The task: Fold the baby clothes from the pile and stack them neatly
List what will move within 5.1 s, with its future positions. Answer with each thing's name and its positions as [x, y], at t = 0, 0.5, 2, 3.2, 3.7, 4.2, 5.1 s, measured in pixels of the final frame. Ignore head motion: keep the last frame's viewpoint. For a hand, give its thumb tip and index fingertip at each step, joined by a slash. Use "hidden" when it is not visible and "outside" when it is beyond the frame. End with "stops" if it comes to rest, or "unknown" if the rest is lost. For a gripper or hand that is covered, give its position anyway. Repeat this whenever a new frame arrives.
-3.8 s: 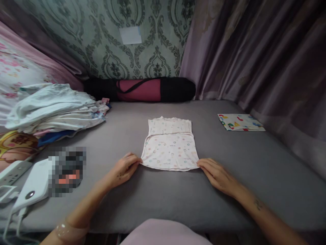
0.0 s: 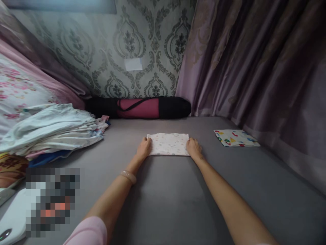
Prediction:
pale pink patterned baby top: [169, 144] [174, 143] [170, 144] [169, 144] [170, 143] [170, 144] [170, 170]
left hand: [150, 144]/[152, 141] [159, 140]/[159, 137] [158, 143]/[156, 138] [162, 142]/[156, 136] [161, 140]/[158, 135] unknown
right hand: [190, 141]/[190, 142] [162, 143]/[161, 136] [188, 139]/[190, 140] [175, 142]/[178, 136] [181, 139]/[180, 136] [182, 139]/[180, 137] [196, 174]/[186, 174]

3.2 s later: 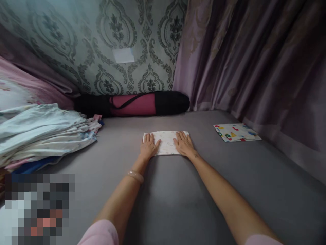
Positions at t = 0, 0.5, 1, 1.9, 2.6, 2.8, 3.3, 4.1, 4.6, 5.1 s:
pale pink patterned baby top: [167, 143] [168, 143] [168, 143] [169, 175] [167, 172] stops
right hand: [174, 140]/[176, 133] [179, 136]/[179, 133] [181, 137]/[179, 134] [197, 174]/[186, 174] [164, 163]/[165, 151] [174, 161]/[175, 149] [184, 159]/[182, 149] [137, 171]/[138, 158] [155, 172]/[157, 157] [198, 154]/[196, 154]

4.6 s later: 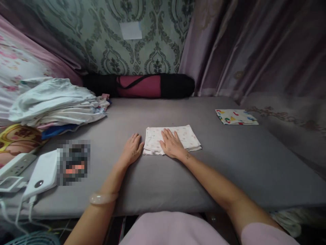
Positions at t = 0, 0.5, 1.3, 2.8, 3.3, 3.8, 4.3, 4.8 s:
pale pink patterned baby top: [175, 139] [175, 139] [180, 138] [255, 106] [240, 111] stops
white baby shirt with bear: [48, 96] [48, 96] [48, 96] [48, 96] [48, 96] [48, 96] [59, 96] [63, 93]
left hand: [144, 142]/[142, 136] [148, 136]/[145, 137] [166, 131]/[157, 133] [201, 117]/[199, 117] [158, 140]/[153, 132] [155, 140]/[152, 133] [36, 109]/[41, 113] unknown
right hand: [161, 141]/[163, 131] [200, 130]/[198, 131] [195, 136]/[193, 135] [242, 113]/[245, 111] unknown

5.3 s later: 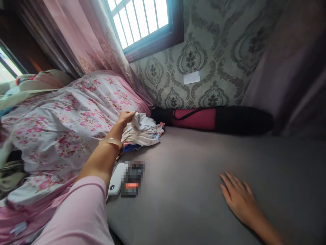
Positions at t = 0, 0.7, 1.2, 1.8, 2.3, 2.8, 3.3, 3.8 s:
white baby shirt with bear: [141, 123] [213, 161] [216, 172] [233, 175] [237, 173] [238, 175] [247, 166] [257, 148]
left hand: [138, 110]/[135, 113] [197, 109]/[192, 115] [215, 129]/[208, 133] [209, 155]/[208, 147] [210, 154]/[212, 151] [212, 150]/[212, 146] [218, 119]/[212, 123] [230, 105]/[226, 110]
right hand: [223, 186]/[220, 176] [240, 159]/[231, 156] [224, 159]/[227, 152] [261, 154]/[256, 152] [262, 155]/[259, 153] [279, 155]/[272, 154] [308, 119]/[291, 122] [311, 108]/[299, 112]

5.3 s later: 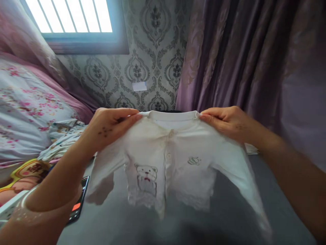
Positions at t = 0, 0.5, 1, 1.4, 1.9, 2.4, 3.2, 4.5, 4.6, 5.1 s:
white baby shirt with bear: [171, 162] [171, 188] [170, 175] [171, 169] [170, 167] [174, 169] [171, 168] [170, 168] stops
right hand: [202, 118]/[196, 123] [180, 151]/[182, 153] [177, 146]/[179, 147] [177, 142]/[179, 143] [201, 151]/[204, 156] [208, 162]/[212, 163] [216, 152]/[214, 151] [222, 153]/[219, 151] [221, 153]/[218, 152] [220, 158]/[216, 154]

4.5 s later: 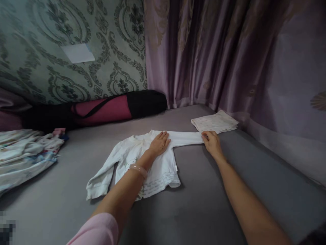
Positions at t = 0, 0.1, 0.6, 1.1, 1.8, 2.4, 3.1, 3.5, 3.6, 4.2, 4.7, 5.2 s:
left hand: [170, 141]/[169, 135] [171, 142]/[169, 135] [174, 144]/[169, 135] [173, 144]/[169, 135] [173, 143]/[168, 134] [171, 142]/[169, 135] [182, 145]/[181, 145] [181, 145]/[182, 147] [181, 145]/[182, 147] [174, 136]/[177, 135] [174, 139]/[172, 132] [173, 138]/[171, 132]
right hand: [204, 136]/[200, 133] [203, 136]/[200, 135] [202, 143]/[198, 138] [179, 182]/[174, 172] [194, 186]/[181, 175] [198, 150]/[198, 156] [198, 134]/[197, 134] [197, 129]/[196, 130] [197, 128]/[196, 129] [196, 133]/[199, 131] [200, 132]/[200, 132] [182, 141]/[184, 134]

